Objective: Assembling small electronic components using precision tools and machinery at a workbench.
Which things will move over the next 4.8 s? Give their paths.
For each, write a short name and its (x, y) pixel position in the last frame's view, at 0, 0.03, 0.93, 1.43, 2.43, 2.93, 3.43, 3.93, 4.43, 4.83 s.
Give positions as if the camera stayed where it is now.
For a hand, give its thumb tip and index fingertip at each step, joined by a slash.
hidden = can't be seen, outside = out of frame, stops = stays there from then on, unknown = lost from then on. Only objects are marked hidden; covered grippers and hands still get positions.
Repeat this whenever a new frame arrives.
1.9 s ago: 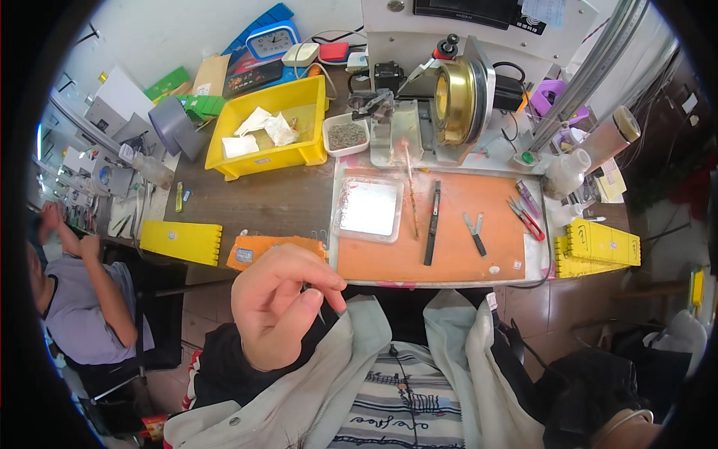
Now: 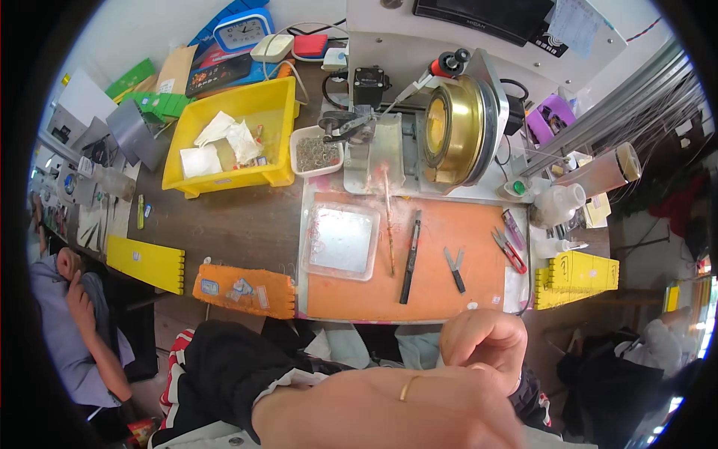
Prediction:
small white glue bottle: (553, 247) (553, 247) (553, 247) (553, 247) (553, 247) (553, 247) (553, 247) (553, 247) (583, 256) (514, 251)
thin line with red-wrapped metal tip: hidden hidden hidden hidden (404, 185) (389, 184) (368, 186) (347, 189) (384, 179) (390, 184)
right hand: (457, 379)/(459, 364) (458, 380)/(460, 365) (442, 347)/(443, 337) (406, 186)/(406, 172) (433, 172)/(401, 167) (451, 226)/(432, 204) (564, 257)/(574, 240) (618, 232)/(615, 221) (581, 263)/(589, 252) (518, 296)/(537, 267)

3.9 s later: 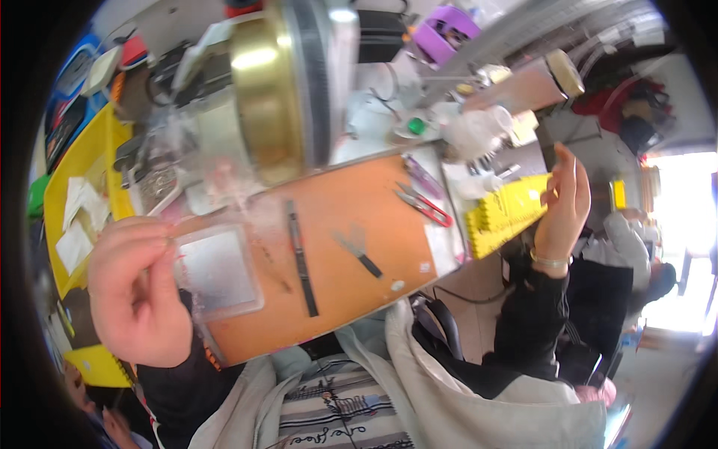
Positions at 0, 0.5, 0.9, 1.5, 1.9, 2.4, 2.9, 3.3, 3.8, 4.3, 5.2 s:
black craft knife: (301, 258) (301, 258) (301, 258) (301, 258) (301, 258) (301, 258) (307, 256) (363, 260) (371, 263) (276, 262) (246, 274)
small white glue bottle: (480, 185) (524, 197) (423, 275) (542, 177) (488, 185) (465, 189) stops
thin line with red-wrapped metal tip: (177, 242) (206, 216) (217, 218) (183, 221) (170, 213) (187, 210) (192, 214) (195, 212) (210, 220) (215, 225) (215, 241)
left hand: (168, 241)/(157, 237) (193, 231)/(183, 233) (205, 236)/(193, 237) (166, 230)/(163, 226) (160, 224)/(158, 216) (178, 228)/(166, 222) (171, 234)/(167, 234) (172, 232)/(170, 229) (194, 239)/(189, 238) (208, 247)/(193, 251) (206, 248)/(202, 252)
right hand: (565, 162)/(558, 148) (522, 198)/(529, 183) (447, 305)/(469, 251) (534, 183)/(540, 170) (480, 191)/(496, 176) (519, 237)/(542, 223) (318, 277)/(317, 248) (395, 256)/(362, 259) (454, 290)/(421, 314) (370, 360)/(343, 331) (335, 333)/(316, 321)

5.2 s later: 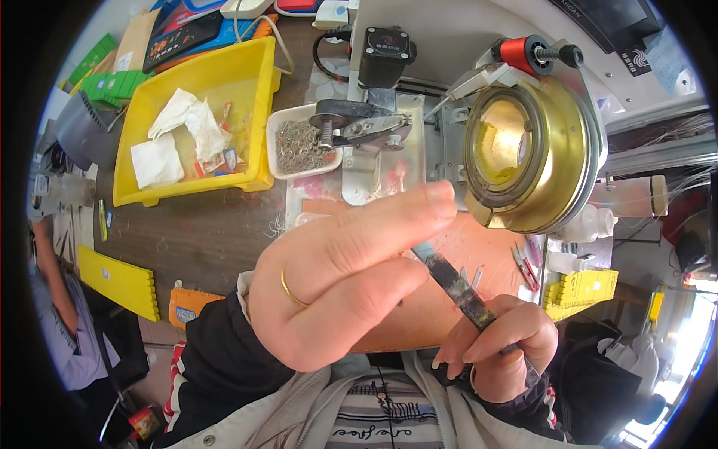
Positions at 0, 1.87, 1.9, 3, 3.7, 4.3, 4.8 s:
black craft knife: (469, 303) (460, 291) stops
thin line with red-wrapped metal tip: (406, 254) (463, 126) (466, 127) (575, 362) (517, 267) (240, 136) (491, 344)
left hand: (376, 252)/(401, 263) (446, 129)/(445, 116) (452, 130)/(451, 118) (559, 356)/(582, 355) (484, 265)/(522, 280) (110, 282)/(90, 275) (95, 284)/(92, 279)
right hand: (493, 360)/(465, 347) (517, 151)/(519, 133) (514, 148)/(516, 130) (562, 370)/(580, 358) (574, 222)/(601, 193) (601, 187)/(601, 191) (493, 366)/(497, 351)

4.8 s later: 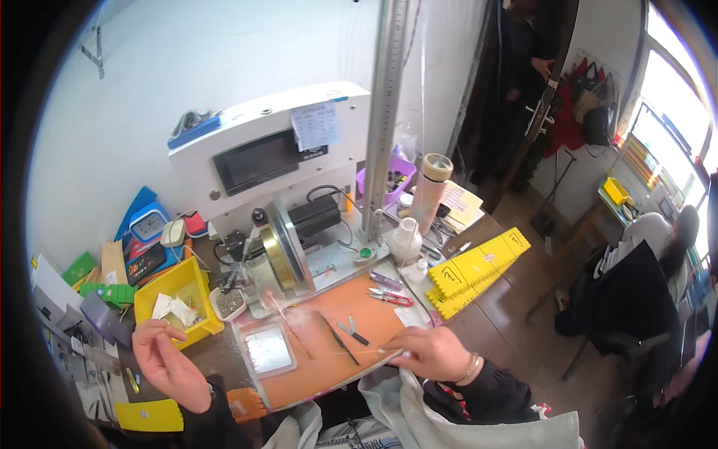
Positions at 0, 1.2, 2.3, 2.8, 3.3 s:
thin line with red-wrapped metal tip: (376, 351) (445, 353) hidden hidden hidden
left hand: (157, 334)/(157, 329) (437, 354)/(442, 346) (436, 321)/(439, 288) (441, 318)/(452, 297) (441, 318)/(452, 296)
right hand: (393, 365)/(389, 354) (448, 356)/(453, 351) (501, 300)/(497, 302) (501, 279)/(501, 280) (496, 280)/(498, 279)

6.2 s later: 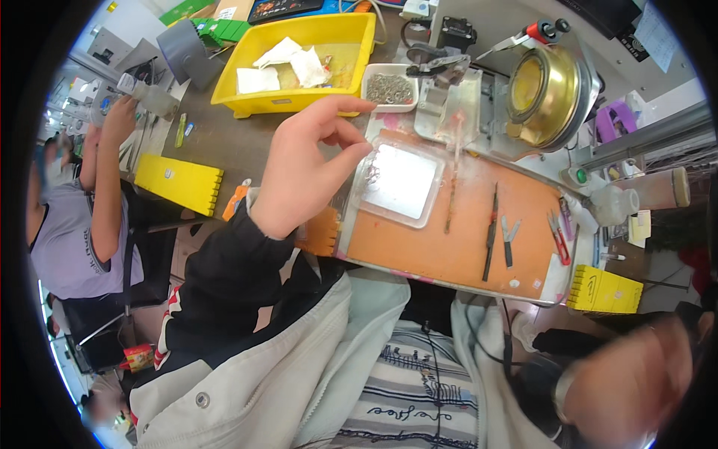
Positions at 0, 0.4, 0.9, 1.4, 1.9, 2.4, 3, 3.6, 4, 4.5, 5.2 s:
small metal ring: hidden (403, 161) (415, 159) (425, 147) (432, 147) (405, 48) (450, 45) (463, 64) (463, 72) (466, 68) (471, 78)
left hand: (361, 150)/(371, 111) (382, 157)/(384, 110) (388, 172)/(406, 120) (407, 144)/(397, 101) (406, 149)/(418, 127) (391, 49)/(389, 30) (441, 47)/(440, 34) (449, 65)/(451, 54) (453, 59)/(455, 50) (447, 68)/(461, 51) (418, 136)/(395, 50)

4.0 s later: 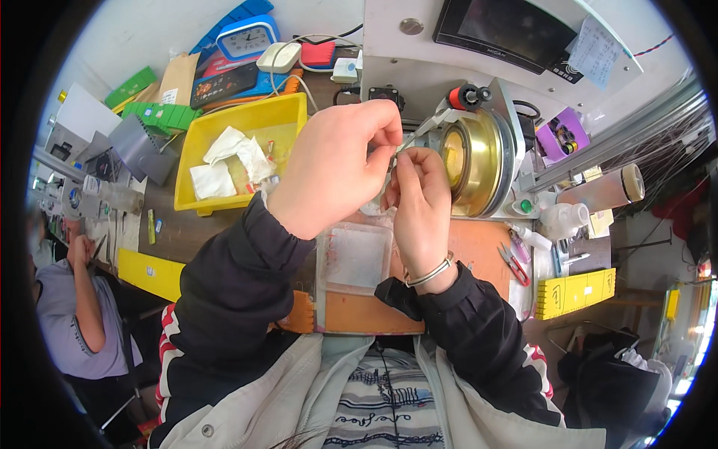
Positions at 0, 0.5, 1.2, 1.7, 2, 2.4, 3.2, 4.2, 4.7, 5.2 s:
left hand: (384, 146)/(385, 138) (380, 157)/(390, 136) (365, 222)/(330, 142) (362, 221)/(348, 163) (353, 209)/(355, 178) (210, 112)/(219, 108) (350, 134)/(351, 141) (399, 291)/(403, 230) (469, 358)/(457, 343) (475, 365)/(461, 343)
right hand: (403, 156)/(396, 159) (394, 153)/(397, 156) (405, 158)/(409, 163) (412, 159)/(409, 161) (412, 225)/(411, 203) (340, 301)/(353, 234) (300, 327)/(326, 308) (543, 181)/(496, 183) (488, 217)/(495, 227) (501, 217)/(488, 228)

